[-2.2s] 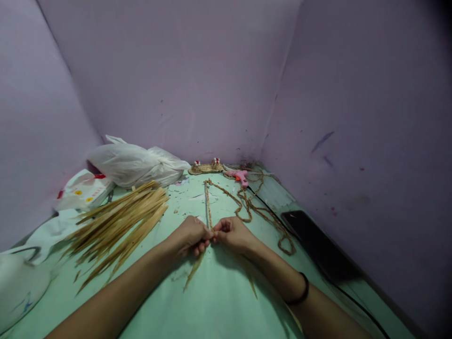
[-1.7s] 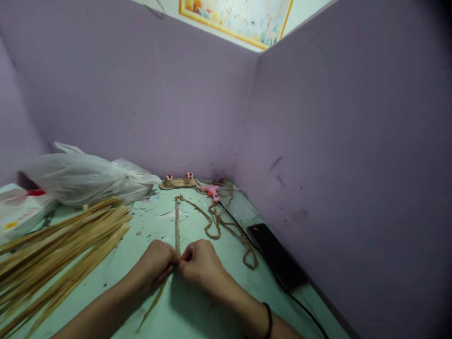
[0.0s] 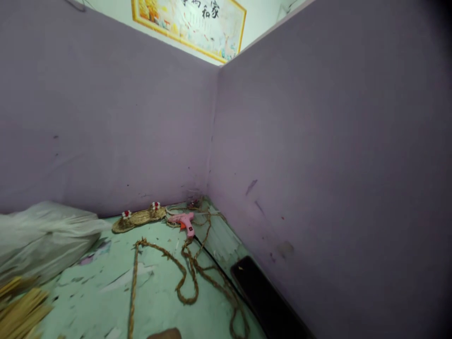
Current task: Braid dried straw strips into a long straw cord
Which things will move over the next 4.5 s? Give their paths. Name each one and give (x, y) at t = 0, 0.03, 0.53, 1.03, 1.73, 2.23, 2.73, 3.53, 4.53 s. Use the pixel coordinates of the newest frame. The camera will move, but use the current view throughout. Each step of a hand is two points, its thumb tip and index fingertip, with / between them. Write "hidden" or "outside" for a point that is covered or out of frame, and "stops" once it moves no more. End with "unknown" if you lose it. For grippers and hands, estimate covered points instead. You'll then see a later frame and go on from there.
braided straw cord: hidden hidden (132, 309) (128, 311) (122, 331) (120, 334) (124, 332) outside outside

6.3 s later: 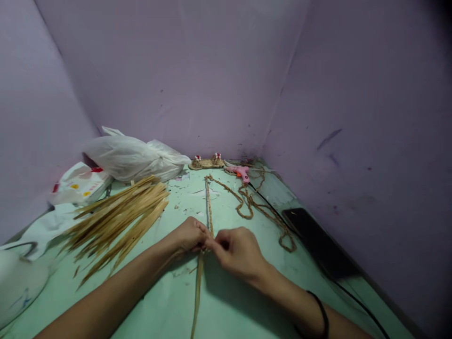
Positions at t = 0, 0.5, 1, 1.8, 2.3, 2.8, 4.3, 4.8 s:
left hand: (209, 241)/(211, 244) (211, 243)/(207, 249) (217, 264)/(216, 264) (210, 245)/(207, 248) (211, 243)/(208, 249) (210, 242)/(210, 245) (135, 208)/(136, 209) (151, 211)/(153, 212)
right hand: (212, 241)/(216, 248) (217, 242)/(217, 243) (214, 244)/(215, 244) (216, 243)/(213, 245) (214, 255)/(211, 263) (218, 228)/(218, 235) (210, 241)/(216, 249) (210, 243)/(215, 249)

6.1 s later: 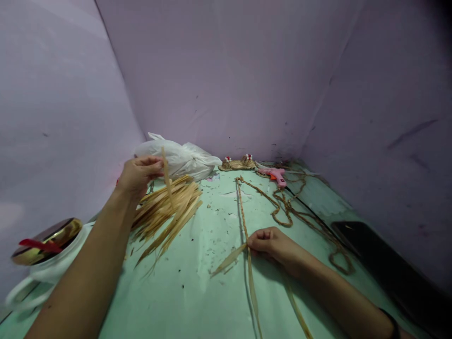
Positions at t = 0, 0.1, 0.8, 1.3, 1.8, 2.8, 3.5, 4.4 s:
single dried straw strip: (168, 185) (156, 184) (207, 271) (209, 279) (216, 285) (241, 291) (255, 298) (274, 301)
left hand: (164, 164)/(164, 164) (160, 160)/(157, 159) (242, 245)/(236, 254) (247, 247)/(245, 253) (244, 247)/(243, 253) (253, 249)/(247, 253) (256, 247)/(248, 249) (256, 248)/(254, 253)

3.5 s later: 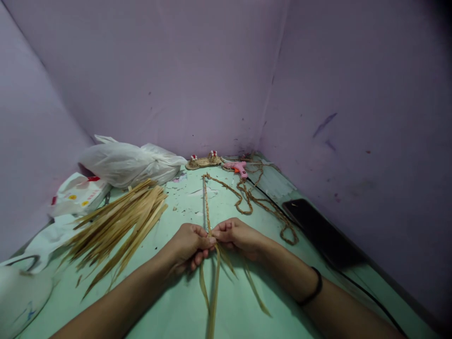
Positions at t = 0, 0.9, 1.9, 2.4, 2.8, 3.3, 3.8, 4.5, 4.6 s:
single dried straw strip: (215, 292) (230, 290) (233, 304) (228, 289) (245, 297) (252, 294) (243, 302) (247, 302) (250, 300)
left hand: (216, 242)/(210, 246) (215, 243)/(214, 249) (207, 245)/(207, 248) (209, 243)/(204, 248) (206, 248)/(208, 253) (206, 246)/(209, 253) (205, 252)/(201, 264) (208, 243)/(210, 249) (209, 246)/(210, 250)
right hand: (212, 236)/(214, 244) (211, 240)/(215, 244) (213, 254)/(214, 261) (215, 224)/(215, 235) (211, 246)/(211, 253) (208, 243)/(211, 251) (206, 244)/(209, 246) stops

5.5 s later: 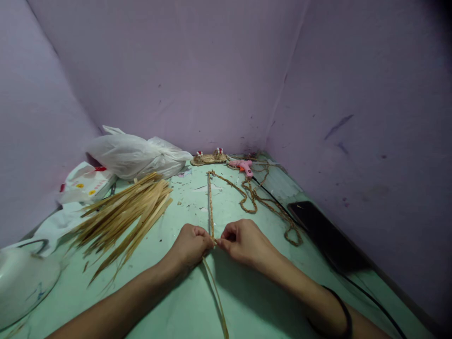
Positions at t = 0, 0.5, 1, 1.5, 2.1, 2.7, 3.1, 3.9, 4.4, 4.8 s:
left hand: (211, 247)/(211, 249) (212, 244)/(210, 246) (213, 245)/(209, 248) (213, 245)/(209, 251) (213, 247)/(212, 248) (211, 243)/(209, 248) (218, 241)/(212, 246) (217, 246)/(210, 249) (209, 247)/(206, 255) (218, 275)/(221, 269)
right hand: (219, 244)/(220, 249) (227, 239)/(234, 250) (229, 237)/(228, 240) (221, 254)/(226, 253) (218, 238)/(223, 248) (213, 258)/(215, 272) (222, 225)/(224, 246) (223, 246)/(224, 250) (215, 241)/(218, 248) (210, 244)/(209, 247)

